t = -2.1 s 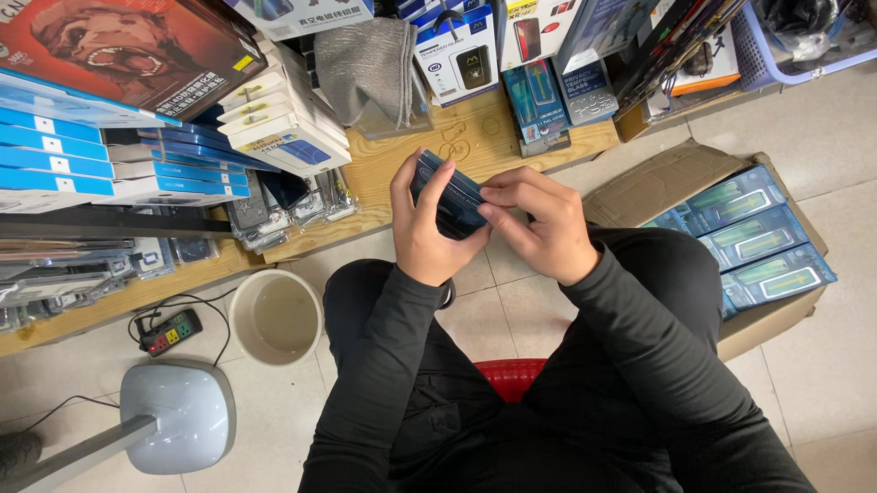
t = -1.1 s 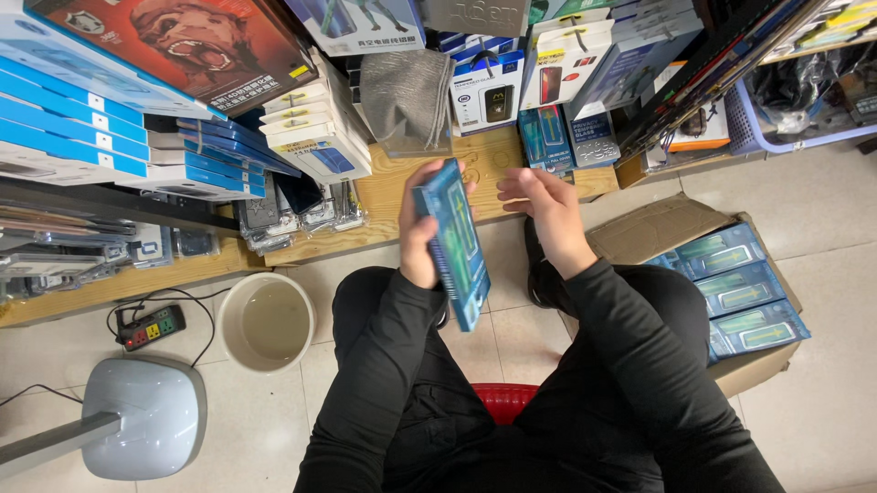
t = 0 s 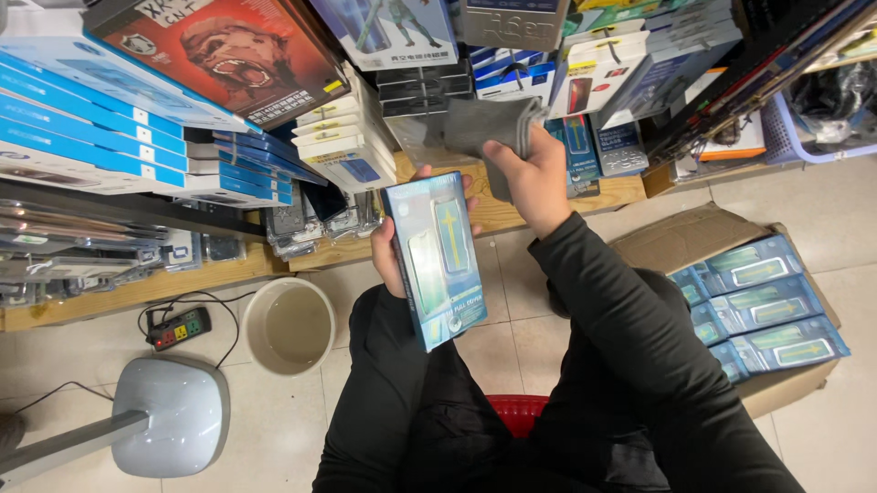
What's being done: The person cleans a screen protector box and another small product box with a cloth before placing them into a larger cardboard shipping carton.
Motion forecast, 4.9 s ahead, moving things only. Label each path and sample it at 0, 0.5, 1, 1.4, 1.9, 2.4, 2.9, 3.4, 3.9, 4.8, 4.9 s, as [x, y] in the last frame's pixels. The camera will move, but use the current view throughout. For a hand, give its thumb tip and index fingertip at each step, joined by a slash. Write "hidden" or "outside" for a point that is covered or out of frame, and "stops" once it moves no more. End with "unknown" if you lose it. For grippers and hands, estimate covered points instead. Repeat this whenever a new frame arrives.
blue screen protector box: [436, 260] [506, 274] [479, 236] [471, 236] [543, 274] [546, 281] [551, 282] [534, 285] [435, 203] [416, 225] [413, 224]
gray cleaning cloth: [491, 133] [519, 236] [502, 289] [498, 312] [631, 202] [628, 233] [617, 226] [564, 229] [486, 298] [518, 278] [516, 277]
left hand: [388, 218]/[427, 166] [467, 196]/[503, 177] [437, 191]/[478, 158] [423, 196]/[475, 168] [539, 248]/[559, 210] [551, 290]/[570, 232] [547, 292]/[573, 234] [496, 222]/[531, 214] [381, 186]/[423, 162] [410, 245]/[376, 191] [408, 246]/[372, 192]
right hand: [493, 146]/[495, 141] [500, 287]/[492, 203] [491, 347]/[455, 281] [492, 352]/[457, 305] [620, 220]/[590, 174] [610, 247]/[575, 207] [604, 226]/[574, 206] [531, 284]/[528, 206] [485, 343]/[448, 304] [541, 259]/[515, 239] [535, 269]/[513, 249]

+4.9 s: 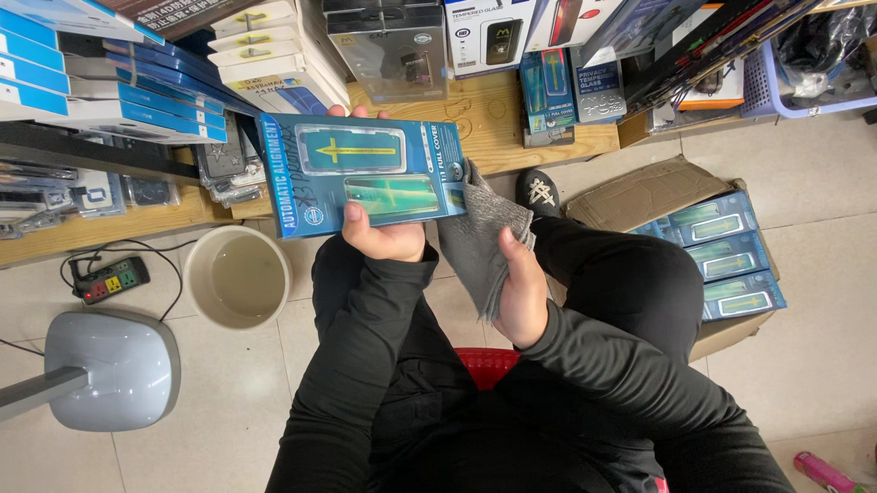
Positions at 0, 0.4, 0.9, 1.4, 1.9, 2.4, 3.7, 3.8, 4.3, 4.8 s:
blue screen protector box: [363, 174] [344, 160] [376, 168] [418, 181] [423, 160] [514, 232] [400, 175] [442, 185] [464, 218] [493, 197]
gray cleaning cloth: [482, 240] [493, 219] [500, 224] [539, 187] [537, 198] [581, 135] [483, 221] [516, 203] [485, 214] [589, 134]
left hand: [357, 202]/[310, 132] [311, 185]/[279, 127] [357, 194]/[310, 135] [383, 206]/[362, 131] [376, 132]/[356, 101] [490, 186]/[501, 134] [366, 124]/[368, 97] [405, 126]/[395, 102] [469, 159]/[429, 112] [475, 173]/[478, 144]
right hand: [504, 229]/[480, 204] [540, 204]/[509, 182] [530, 217]/[497, 196] [564, 187]/[529, 160] [518, 207]/[510, 157] [592, 170]/[591, 129] [516, 228]/[501, 213] [530, 221]/[520, 182] [486, 255]/[471, 191] [606, 151]/[607, 117]

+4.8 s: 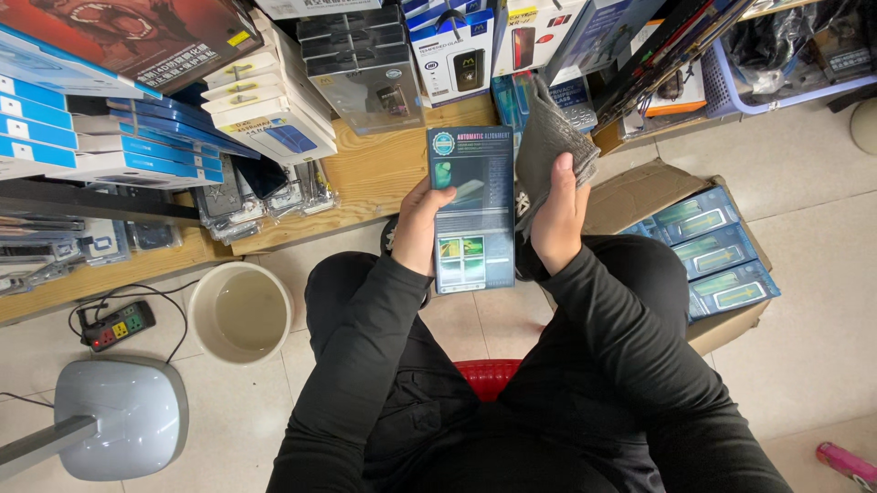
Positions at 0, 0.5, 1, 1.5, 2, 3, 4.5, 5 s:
blue screen protector box: [471, 210] [468, 167] [479, 212] [722, 401] [821, 352] [706, 223] [700, 218] [700, 218]
gray cleaning cloth: [551, 144] [458, 216] [572, 316] [746, 379] [767, 297] [602, 233] [510, 289] [487, 274]
left hand: [452, 188]/[453, 162] [403, 178]/[469, 162] [456, 195]/[501, 165] [683, 378]/[739, 364] [756, 344]/[787, 272] [613, 318]/[605, 255] [450, 339]/[458, 289] [450, 285]/[448, 275]
right hand: [567, 157]/[566, 127] [434, 274]/[415, 219] [599, 306]/[566, 313] [738, 376]/[721, 360] [817, 352]/[834, 349] [695, 236]/[717, 237] [575, 239]/[510, 264] [502, 265]/[497, 262]

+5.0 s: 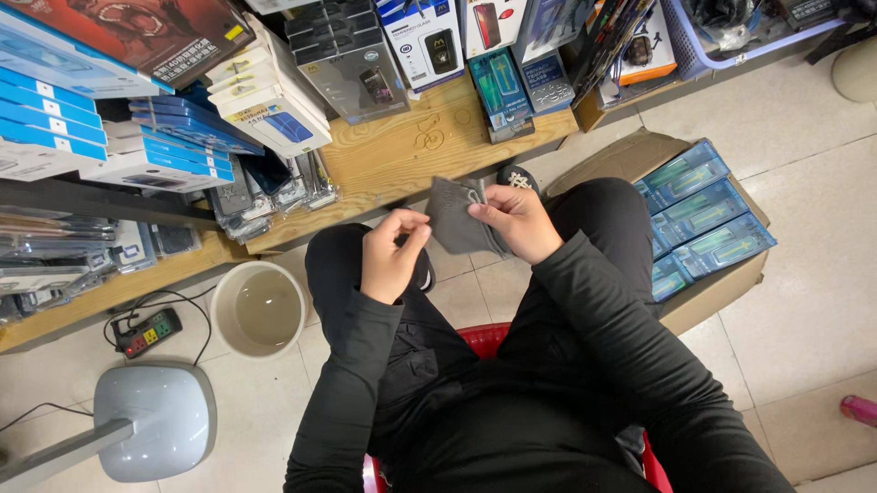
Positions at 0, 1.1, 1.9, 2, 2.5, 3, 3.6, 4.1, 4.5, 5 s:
gray cleaning cloth: [462, 216] [464, 207] [435, 228] [461, 201] [586, 158] [562, 166] [610, 134] [462, 112] [497, 74] [418, 161]
blue screen protector box: [500, 90] [500, 90] [500, 90] [500, 90] [500, 90] [494, 102] [525, 106] [398, 99] [466, 148] [404, 108]
left hand: [428, 228]/[425, 219] [463, 204]/[454, 196] [448, 194]/[447, 162] [426, 130]/[417, 110] [494, 129]/[476, 128] [490, 136]/[484, 141] [510, 176]/[499, 158] [394, 128]/[393, 93] [444, 134]/[462, 101] [368, 120]/[430, 97]
right hand: [474, 207]/[470, 205] [471, 214]/[470, 211] [432, 218]/[426, 219] [463, 198]/[451, 191] [612, 153]/[590, 149] [595, 161]/[566, 161] [605, 128]/[606, 127] [447, 118]/[447, 96] [471, 135]/[491, 46] [409, 225]/[392, 162]

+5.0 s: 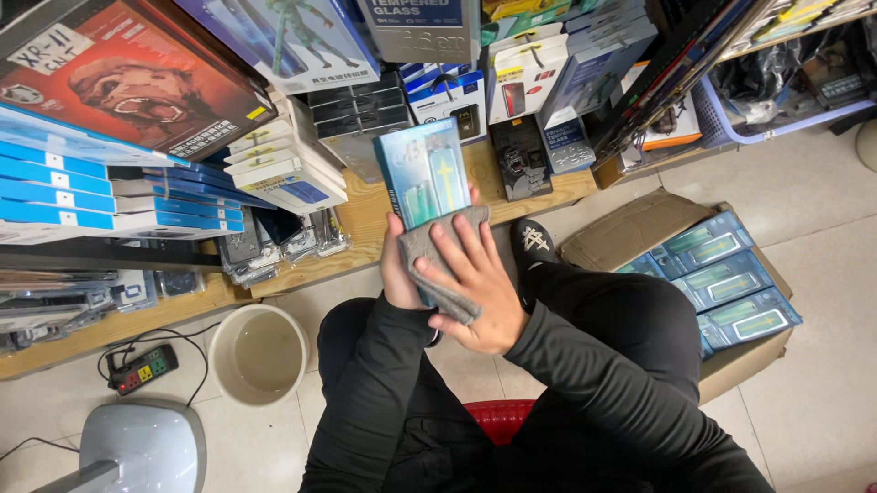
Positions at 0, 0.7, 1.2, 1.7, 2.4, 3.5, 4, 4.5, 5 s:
gray cleaning cloth: [441, 260] [498, 209] [433, 268] [450, 255] [533, 232] [528, 256] [535, 256] [542, 206] [472, 235]
blue screen protector box: [428, 199] [496, 277] [428, 207] [450, 204] [502, 254] [497, 248] [500, 255] [509, 233] [470, 249]
left hand: [390, 210]/[455, 184] [482, 243]/[488, 201] [383, 199]/[442, 184] [394, 211]/[437, 184] [499, 272]/[503, 209] [497, 275]/[498, 214] [501, 281]/[503, 219] [490, 273]/[504, 210] [427, 221]/[453, 200]
right hand: [427, 328]/[414, 261] [480, 266]/[487, 182] [422, 327]/[401, 269] [435, 303]/[421, 245] [566, 260]/[506, 201] [560, 288]/[501, 226] [567, 288]/[508, 230] [580, 200]/[558, 191] [449, 288]/[440, 220]

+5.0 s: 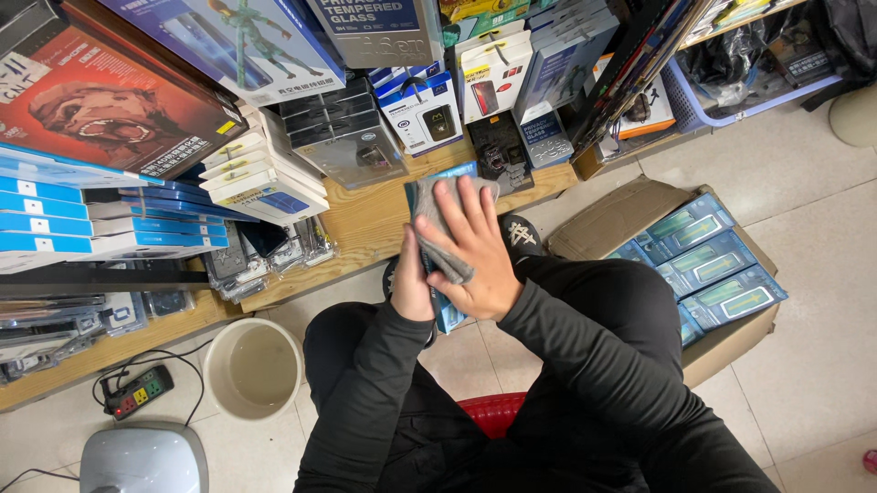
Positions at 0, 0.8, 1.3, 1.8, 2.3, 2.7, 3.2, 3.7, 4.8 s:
gray cleaning cloth: [445, 233] [475, 235] [448, 232] [421, 297] [460, 228] [419, 324] [468, 216] [423, 299] [426, 267]
blue screen protector box: [445, 246] [386, 223] [447, 272] [356, 215] [459, 272] [395, 226] [457, 291] [400, 235] [395, 235]
left hand: [404, 222]/[429, 200] [340, 196]/[366, 169] [409, 206]/[444, 195] [307, 188]/[344, 165] [451, 202]/[444, 172] [370, 187]/[379, 178] [459, 222]/[444, 186] [376, 189]/[374, 171] [375, 190]/[351, 173]
right hand: [427, 286]/[413, 220] [502, 220]/[486, 203] [429, 288]/[421, 214] [438, 311]/[393, 281] [472, 264]/[439, 214] [453, 384]/[397, 332] [481, 246]/[458, 194] [445, 344]/[404, 299] [429, 294]/[403, 251]

